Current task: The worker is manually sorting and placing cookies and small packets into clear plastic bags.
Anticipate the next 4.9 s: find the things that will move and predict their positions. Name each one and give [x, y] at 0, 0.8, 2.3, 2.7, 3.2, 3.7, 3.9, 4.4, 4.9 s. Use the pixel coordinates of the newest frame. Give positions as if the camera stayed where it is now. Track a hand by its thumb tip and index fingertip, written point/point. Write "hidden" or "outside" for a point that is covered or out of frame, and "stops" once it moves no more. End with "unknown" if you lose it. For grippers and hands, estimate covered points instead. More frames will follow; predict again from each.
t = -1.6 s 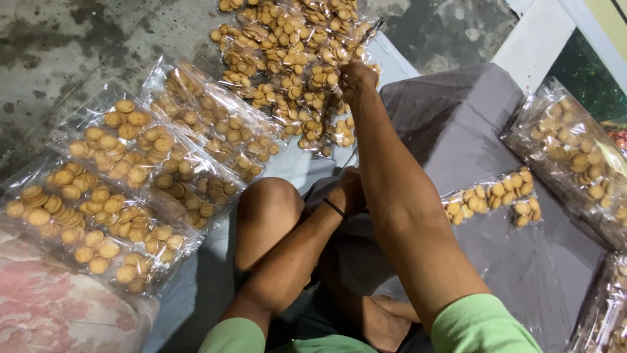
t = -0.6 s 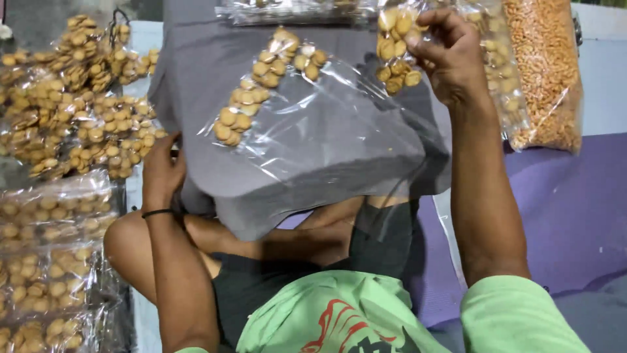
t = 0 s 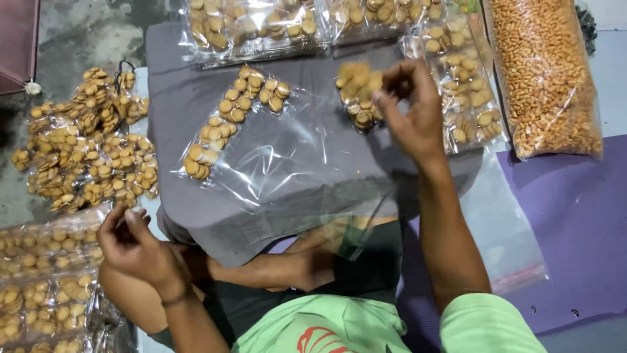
small clear cookie packet: [361, 78] [297, 173] [284, 174] [279, 171] [295, 171] [288, 168] [287, 166] [281, 154] [283, 158]
small clear cookie packet: [365, 113] [386, 99] stops
small clear cookie packet: [349, 90] [374, 72] stops
left hand: [137, 206]/[128, 201] [307, 182]/[263, 138] [293, 171]/[293, 160] [281, 168]/[280, 163] [296, 169]/[295, 165] [273, 159]/[284, 157] [272, 158]/[280, 153] [274, 163]/[278, 159] [280, 163]/[268, 145]
right hand: [376, 91]/[383, 79] [314, 165]/[312, 161] [302, 160]/[302, 161] [283, 185]/[289, 155] [297, 180]/[297, 165] [299, 159]/[296, 155] [303, 162]/[301, 153] [303, 158]/[304, 163] [298, 171]/[304, 159]

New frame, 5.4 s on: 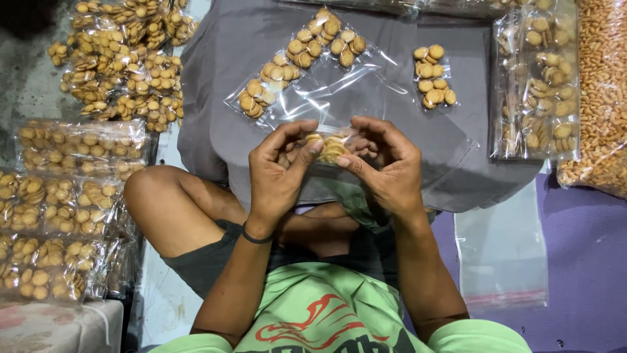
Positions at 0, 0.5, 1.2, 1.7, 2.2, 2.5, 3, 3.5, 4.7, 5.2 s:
small clear cookie packet: [329, 147] [334, 149] [431, 160] [466, 196] [452, 195] [453, 185] [400, 152] [384, 143] [324, 77] [321, 79]
large clear plastic bag partly filled with cookie packets: [338, 98] [338, 98] [338, 98] [346, 115] [369, 118] [373, 119] [365, 121] [356, 115] [339, 120] [337, 121]
left hand: [321, 142]/[315, 121] [319, 147]/[316, 133] [397, 180]/[388, 150] [405, 186]/[406, 177] [426, 189]/[415, 191] [431, 188]/[418, 192] [445, 205]/[423, 199] [380, 234]/[376, 224] [383, 229]/[383, 230] [381, 240]/[379, 239]
right hand: [337, 156]/[353, 122] [350, 143]/[349, 147] [430, 169]/[435, 155] [469, 201]/[478, 196] [446, 199]/[448, 203] [450, 195]/[441, 196] [404, 199]/[400, 178] [391, 171]/[383, 151] [328, 125]/[325, 87] [325, 119]/[318, 80]

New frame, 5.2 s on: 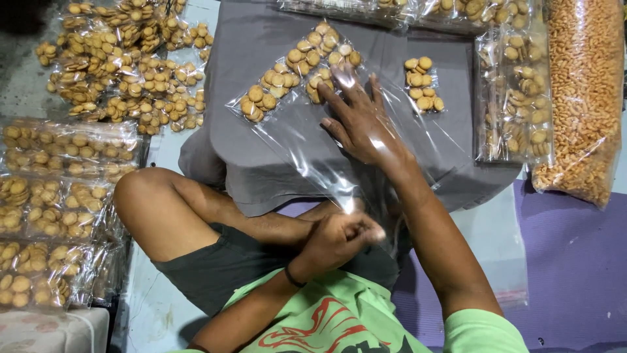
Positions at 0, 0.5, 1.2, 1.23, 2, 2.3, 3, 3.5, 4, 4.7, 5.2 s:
small clear cookie packet: [425, 99] [425, 99] [425, 99] [425, 99] [425, 99] [425, 99] [427, 103] [453, 121] [335, 161] [360, 158] [485, 184]
left hand: [377, 239]/[375, 239] [327, 124]/[313, 79] [329, 138]/[318, 93] [329, 138]/[319, 93] [333, 141]/[321, 96] [327, 140]/[314, 98] [322, 135]/[316, 105] [368, 164]/[360, 114] [333, 175]/[323, 149] [351, 168]/[341, 142] [414, 228]/[403, 188]
right hand: [322, 123]/[316, 86] [326, 123]/[319, 87] [327, 120]/[322, 86] [326, 120]/[323, 86] [344, 134]/[343, 96] [409, 215]/[400, 183] [420, 110]/[452, 77] [432, 131]/[457, 114] [343, 174]/[346, 157] [370, 165]/[371, 153] [496, 194]/[492, 189]

